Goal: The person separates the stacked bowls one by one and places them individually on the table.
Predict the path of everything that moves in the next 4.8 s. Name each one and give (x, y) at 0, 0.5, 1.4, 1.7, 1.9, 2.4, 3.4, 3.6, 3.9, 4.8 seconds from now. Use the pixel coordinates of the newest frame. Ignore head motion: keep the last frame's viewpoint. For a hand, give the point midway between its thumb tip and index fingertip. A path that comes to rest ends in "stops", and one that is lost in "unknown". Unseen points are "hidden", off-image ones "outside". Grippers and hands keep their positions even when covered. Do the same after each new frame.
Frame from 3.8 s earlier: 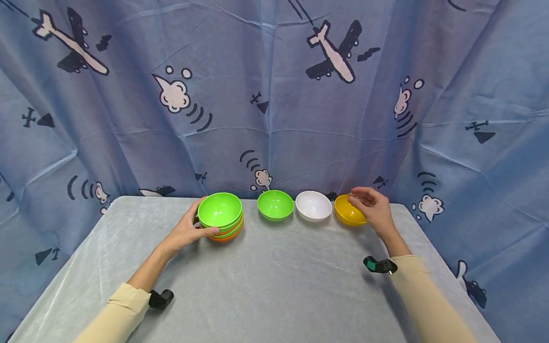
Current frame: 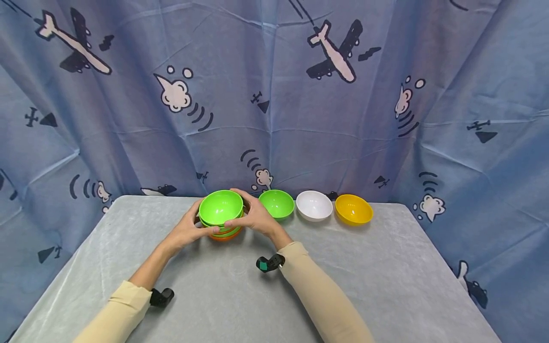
green plastic bowl: (221, 207) (225, 199) (252, 194) (263, 195) (273, 196) (305, 198) (347, 201) (360, 199) (382, 199) (400, 210)
right hand: (238, 205) (243, 197) (270, 193) (280, 194) (290, 195) (320, 198) (362, 201) (375, 201) (397, 200) (415, 211)

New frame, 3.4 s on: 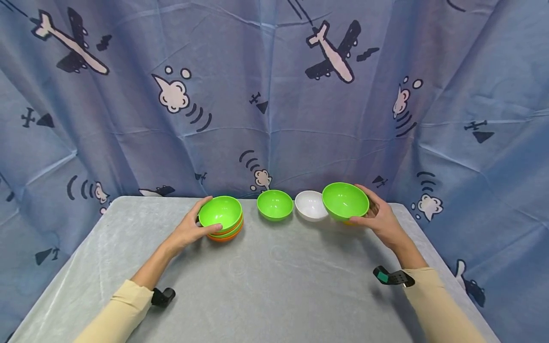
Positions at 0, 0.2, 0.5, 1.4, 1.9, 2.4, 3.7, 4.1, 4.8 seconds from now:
green plastic bowl: (346, 201) (358, 200) (381, 199) (398, 210) (394, 213) (393, 216) stops
right hand: (361, 201) (373, 200) (396, 200) (413, 210) (409, 213) (408, 215) (369, 189) (345, 187) (310, 188)

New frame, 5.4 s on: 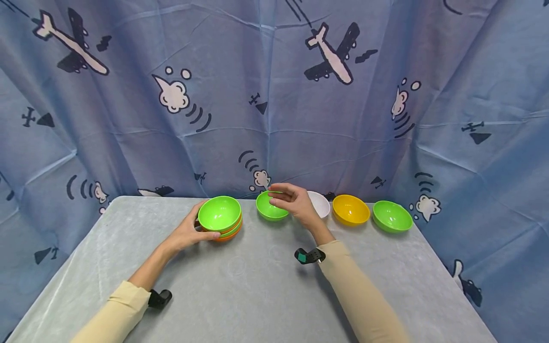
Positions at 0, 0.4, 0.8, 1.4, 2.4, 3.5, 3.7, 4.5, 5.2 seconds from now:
green plastic bowl: (220, 213) (220, 213) (220, 213) (220, 213) (224, 202) (266, 213) (273, 222) (279, 243) (280, 242)
right hand: (280, 195) (257, 207) (244, 210) (238, 211) (242, 201) (282, 213) (288, 221) (295, 241) (295, 241)

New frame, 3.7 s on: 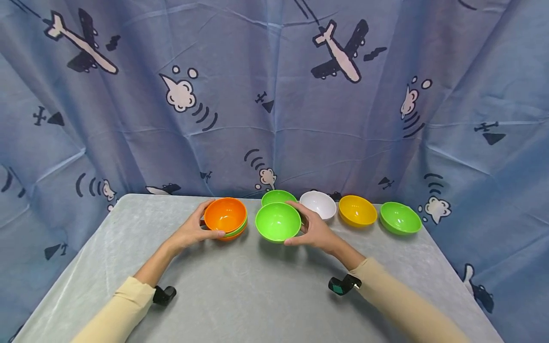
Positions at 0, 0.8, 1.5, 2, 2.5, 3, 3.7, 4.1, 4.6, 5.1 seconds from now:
green plastic bowl: (278, 222) (284, 243) stops
right hand: (293, 221) (300, 241) (301, 241) (307, 239) (315, 228) (305, 211) (269, 199) (253, 205) (242, 208) (240, 212)

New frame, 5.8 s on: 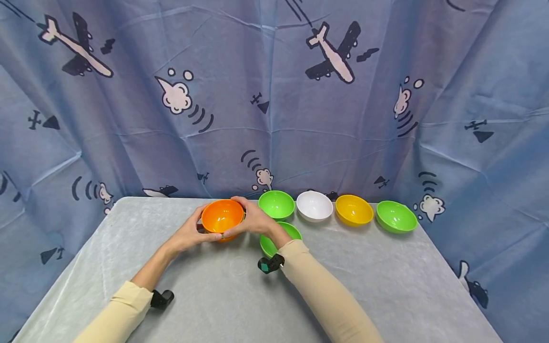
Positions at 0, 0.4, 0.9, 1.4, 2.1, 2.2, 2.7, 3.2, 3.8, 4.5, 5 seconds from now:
orange plastic bowl: (222, 216) (222, 211) (242, 200) (272, 201) (308, 207) (310, 209) (320, 216) (328, 231) (325, 241) stops
right hand: (237, 215) (238, 209) (257, 199) (287, 201) (322, 206) (324, 208) (334, 215) (342, 230) (340, 240) (343, 239) (360, 218)

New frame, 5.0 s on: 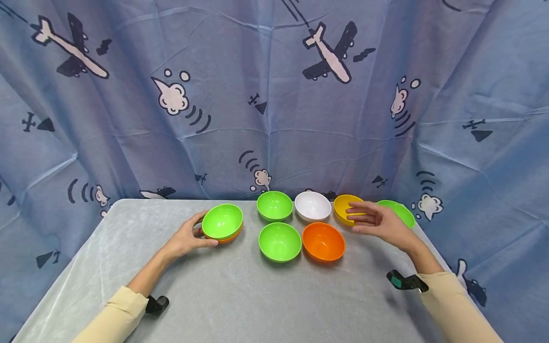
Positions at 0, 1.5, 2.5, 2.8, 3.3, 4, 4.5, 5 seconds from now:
green plastic bowl: (222, 220) (222, 220) (222, 220) (222, 220) (223, 220) (221, 213) (233, 203) (248, 196)
right hand: (358, 218) (260, 209) (242, 214) (240, 214) (238, 218) (237, 210) (249, 202) (265, 195)

